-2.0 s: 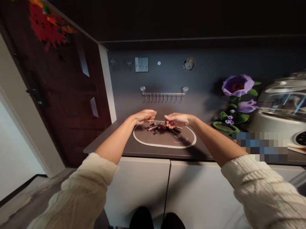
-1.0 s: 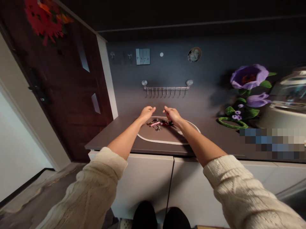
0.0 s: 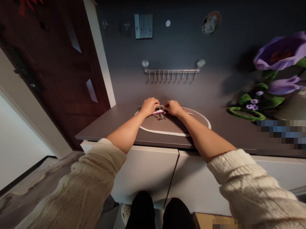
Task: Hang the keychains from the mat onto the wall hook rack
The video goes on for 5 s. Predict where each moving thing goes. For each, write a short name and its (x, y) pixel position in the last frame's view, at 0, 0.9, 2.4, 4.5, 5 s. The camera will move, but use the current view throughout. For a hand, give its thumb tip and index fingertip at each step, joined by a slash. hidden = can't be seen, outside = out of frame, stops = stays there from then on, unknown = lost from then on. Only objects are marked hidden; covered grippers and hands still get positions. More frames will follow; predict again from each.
brown strap keychain: hidden (158, 108) (155, 101) (149, 89) (149, 89)
left hand: (158, 105)/(159, 106) (158, 102)/(159, 103) (154, 90)/(156, 93) (149, 99)/(151, 100) (155, 105)/(160, 105)
right hand: (164, 108)/(164, 109) (163, 103)/(164, 105) (159, 89)/(160, 91) (157, 88)/(158, 88) (167, 103)/(166, 101)

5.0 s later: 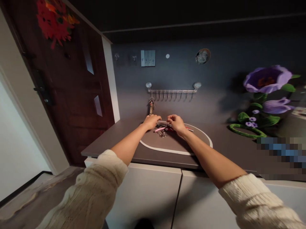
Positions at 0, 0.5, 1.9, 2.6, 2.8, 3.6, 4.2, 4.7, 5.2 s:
black fob keychain: hidden (163, 124) (161, 120) (161, 119) (162, 116) (156, 102) stops
left hand: (157, 121)/(162, 121) (157, 124)/(160, 126) (160, 115)/(161, 116) (157, 115)/(158, 118) (152, 116)/(152, 118) (153, 118)/(153, 120) (153, 118)/(153, 119) (154, 119)/(155, 120) (162, 121)/(163, 122)
right hand: (169, 119)/(167, 118) (167, 121)/(165, 120) (162, 118)/(162, 119) (163, 116)/(163, 118) (164, 112)/(164, 114) (158, 96)/(156, 97) (158, 99)/(158, 100) (164, 103)/(163, 104) (170, 115)/(169, 116)

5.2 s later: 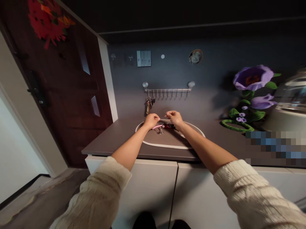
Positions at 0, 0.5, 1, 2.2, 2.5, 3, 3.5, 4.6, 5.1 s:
pink loop keychain: (158, 127) (158, 127) (162, 127) (156, 124) (158, 122) (160, 121) (159, 119) hidden hidden
left hand: (159, 119)/(160, 120) (165, 123)/(163, 124) (162, 124)/(162, 126) (160, 116)/(160, 116) (159, 112)/(159, 113) (160, 111)/(159, 112) (160, 111)/(160, 111) (151, 112)/(153, 112) (150, 112)/(152, 113)
right hand: (167, 113)/(166, 114) (170, 121)/(168, 121) (168, 120)/(166, 120) (163, 117)/(162, 117) (163, 114)/(162, 114) (163, 112)/(162, 113) (163, 111)/(164, 112) unknown

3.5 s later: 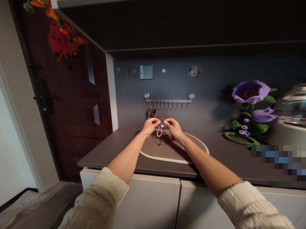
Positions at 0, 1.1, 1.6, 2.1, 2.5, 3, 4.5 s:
pink loop keychain: (160, 130) hidden hidden (156, 116) stops
silver key bunch: (160, 144) (160, 144) (160, 144) (160, 144) (160, 144) (160, 144) (160, 135)
left hand: (161, 121)/(160, 121) (151, 122)/(153, 123) (150, 122)/(153, 123) (151, 123)/(153, 124) (155, 125)/(156, 125) (161, 134)/(161, 134) (162, 132)/(161, 132)

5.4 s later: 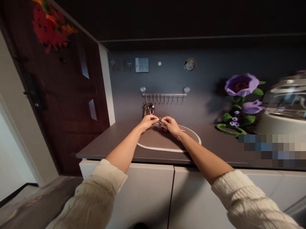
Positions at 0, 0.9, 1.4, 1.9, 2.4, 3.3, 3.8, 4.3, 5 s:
silver key bunch: (160, 124) (159, 104) (157, 104) (158, 107) stops
left hand: (160, 120)/(159, 120) (153, 118)/(154, 119) (153, 118)/(154, 119) (153, 118)/(154, 120) (153, 118)/(154, 120) (155, 123)/(156, 124) (154, 125)/(156, 126) (153, 125)/(156, 126) (157, 121)/(158, 121)
right hand: (161, 120)/(161, 121) (161, 99)/(159, 101) (161, 100)/(158, 101) (160, 103)/(158, 104) (162, 105)/(162, 105) (162, 122)/(161, 122) (162, 125)/(160, 125) (161, 125)/(160, 126) (159, 120)/(159, 121)

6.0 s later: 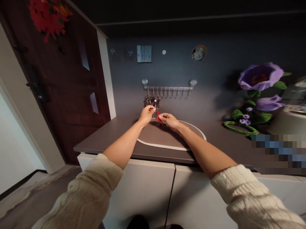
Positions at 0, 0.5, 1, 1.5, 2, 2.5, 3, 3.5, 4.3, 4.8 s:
red strap keychain: (159, 118) (162, 114) (166, 112) (167, 114) (167, 111) (168, 101) (166, 100) stops
left hand: (155, 109)/(156, 110) (156, 109)/(156, 109) (160, 113)/(160, 113) (164, 118)/(164, 118) (162, 117)/(163, 117) (158, 116)/(159, 116) (157, 115)/(159, 116) (157, 115)/(159, 116) (157, 116)/(159, 117) (159, 119)/(161, 120)
right hand: (157, 116)/(158, 119) (162, 110)/(163, 112) (168, 105)/(169, 108) (168, 106)/(168, 106) (164, 107)/(166, 105) (166, 96)/(169, 97) (165, 96)/(167, 96) (164, 95)/(166, 95) (165, 102)/(165, 100) (166, 111)/(166, 109)

